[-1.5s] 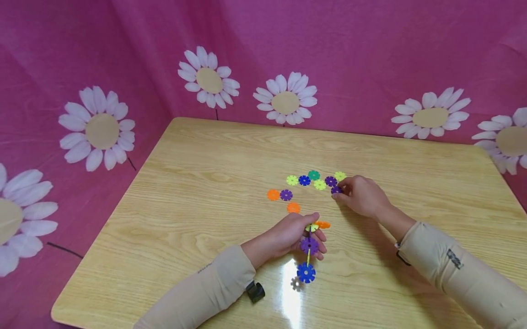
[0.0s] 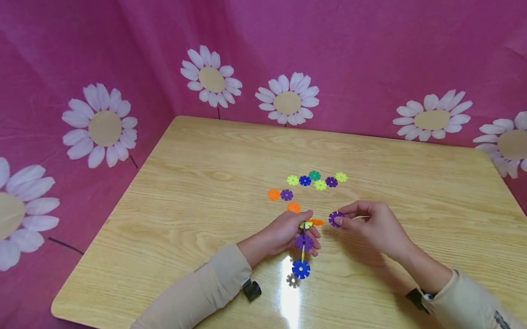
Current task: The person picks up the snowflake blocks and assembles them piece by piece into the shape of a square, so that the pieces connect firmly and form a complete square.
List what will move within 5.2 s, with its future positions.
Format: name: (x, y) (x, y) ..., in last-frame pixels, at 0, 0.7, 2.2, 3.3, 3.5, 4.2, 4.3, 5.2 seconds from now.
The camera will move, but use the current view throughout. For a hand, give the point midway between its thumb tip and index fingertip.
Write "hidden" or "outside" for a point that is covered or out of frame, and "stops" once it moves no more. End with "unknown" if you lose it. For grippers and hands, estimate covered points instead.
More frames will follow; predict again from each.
purple snowflake block: (336, 219) (332, 224) (331, 229) stops
right hand: (337, 215) (334, 221) (333, 223) (333, 220) (334, 214) (342, 192) (342, 189) (340, 178)

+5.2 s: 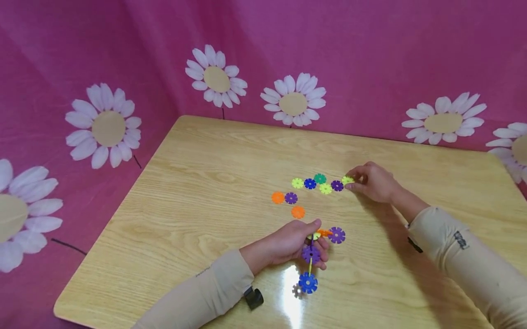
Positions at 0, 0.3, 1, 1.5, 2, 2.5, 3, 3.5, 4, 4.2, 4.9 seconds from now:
multicolored snowflake block assembly: (311, 254) (311, 253) (310, 253) (303, 252) (302, 251) (302, 250) (305, 250) (308, 251) (312, 255) (315, 263) (323, 267)
purple snowflake block: (337, 235) (336, 233) (336, 232) (329, 232) (328, 232) (330, 232) (330, 231) (334, 229) (334, 232) (330, 239) (326, 239)
yellow snowflake block: (348, 181) (351, 182) (351, 205) (354, 229) (346, 235) (346, 234) (346, 234) (350, 232) (352, 230) (343, 234) (334, 227)
blue snowflake block: (308, 282) (307, 281) (308, 280) (301, 279) (298, 280) (299, 279) (302, 279) (305, 281) (315, 286) (332, 306) (357, 298)
right hand: (346, 181) (348, 183) (349, 203) (354, 227) (347, 234) (346, 233) (347, 235) (350, 231) (350, 230) (344, 229) (339, 212)

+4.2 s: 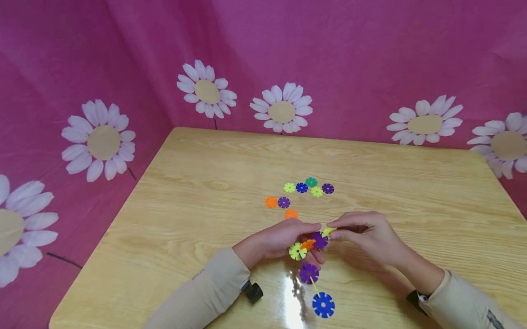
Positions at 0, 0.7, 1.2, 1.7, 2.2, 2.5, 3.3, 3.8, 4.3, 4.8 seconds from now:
purple snowflake block: (319, 239) (316, 239) (309, 238) stops
yellow snowflake block: (328, 231) (321, 226) (314, 225) stops
purple snowflake block: (328, 188) (328, 188) (328, 188) (326, 187) (326, 187) (326, 189) (324, 206) (320, 216) stops
blue snowflake block: (324, 304) (347, 295) (339, 292) (337, 292) (336, 291) (334, 289) (332, 288) (330, 291) stops
left hand: (324, 235) (326, 234) (318, 232) stops
right hand: (332, 228) (328, 212) (329, 190) (327, 189) (327, 189) (326, 190) (327, 206) (324, 214) stops

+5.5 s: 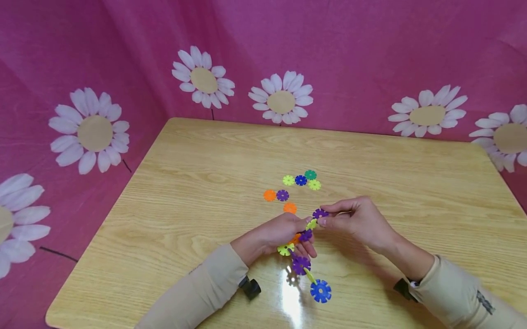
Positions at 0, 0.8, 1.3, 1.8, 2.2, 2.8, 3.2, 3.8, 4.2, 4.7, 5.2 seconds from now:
purple snowflake block: (306, 236) (305, 237) (307, 230) (303, 239) (301, 240) (300, 241) (297, 241) (297, 241) (296, 241) (296, 239) (293, 238)
yellow snowflake block: (311, 225) (311, 228) (313, 219) (309, 227) (306, 229) (303, 230) (301, 230) (300, 230) (300, 230) (301, 228) (296, 226)
purple snowflake block: (319, 216) (320, 218) (320, 210) (315, 218) (314, 222) (312, 223) (310, 223) (309, 224) (309, 224) (309, 222) (305, 220)
yellow snowflake block: (314, 185) (314, 185) (314, 185) (314, 185) (314, 185) (314, 185) (314, 185) (312, 186) (313, 186) (312, 192) (316, 203)
blue snowflake block: (320, 291) (317, 291) (336, 283) (338, 293) (330, 294) (328, 295) (325, 294) (323, 295) (323, 295) (323, 293) (322, 289)
right hand: (321, 215) (321, 218) (322, 207) (316, 214) (317, 209) (319, 195) (317, 188) (315, 186) (315, 186) (316, 189) (320, 199)

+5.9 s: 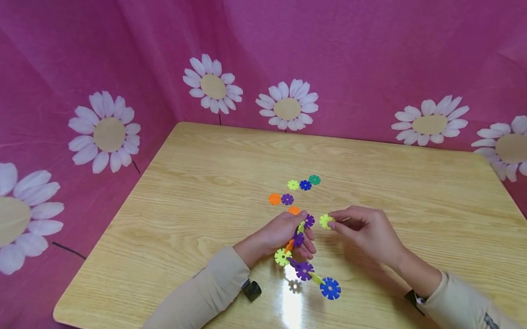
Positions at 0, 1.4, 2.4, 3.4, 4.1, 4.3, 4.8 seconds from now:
multicolored snowflake block assembly: (299, 261) (310, 261) (320, 263) stops
purple snowflake block: (298, 239) (305, 239) (307, 249) stops
purple snowflake block: (309, 221) (312, 219) (303, 229) stops
yellow snowflake block: (326, 220) (318, 220) (310, 223) stops
blue snowflake block: (330, 288) (350, 288) (364, 265) stops
right hand: (331, 220) (326, 224) (319, 222) (319, 198) (314, 180) stops

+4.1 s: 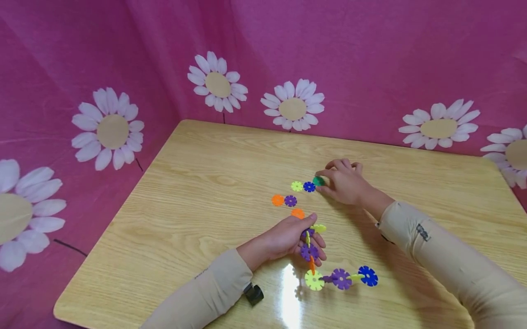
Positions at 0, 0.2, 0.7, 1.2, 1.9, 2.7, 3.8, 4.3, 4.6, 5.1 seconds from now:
green snowflake block: (319, 181) (319, 182) (320, 182) (327, 188) (336, 215) (334, 225) (329, 227) (329, 223) (327, 223) (320, 224)
blue snowflake block: (368, 276) (367, 275) (365, 273) (363, 272) (364, 268) (367, 272) (360, 278) outside stops
right hand: (318, 182) (317, 183) (319, 183) (325, 186) (336, 214) (335, 223) (330, 223) (329, 222) (327, 222) (321, 219)

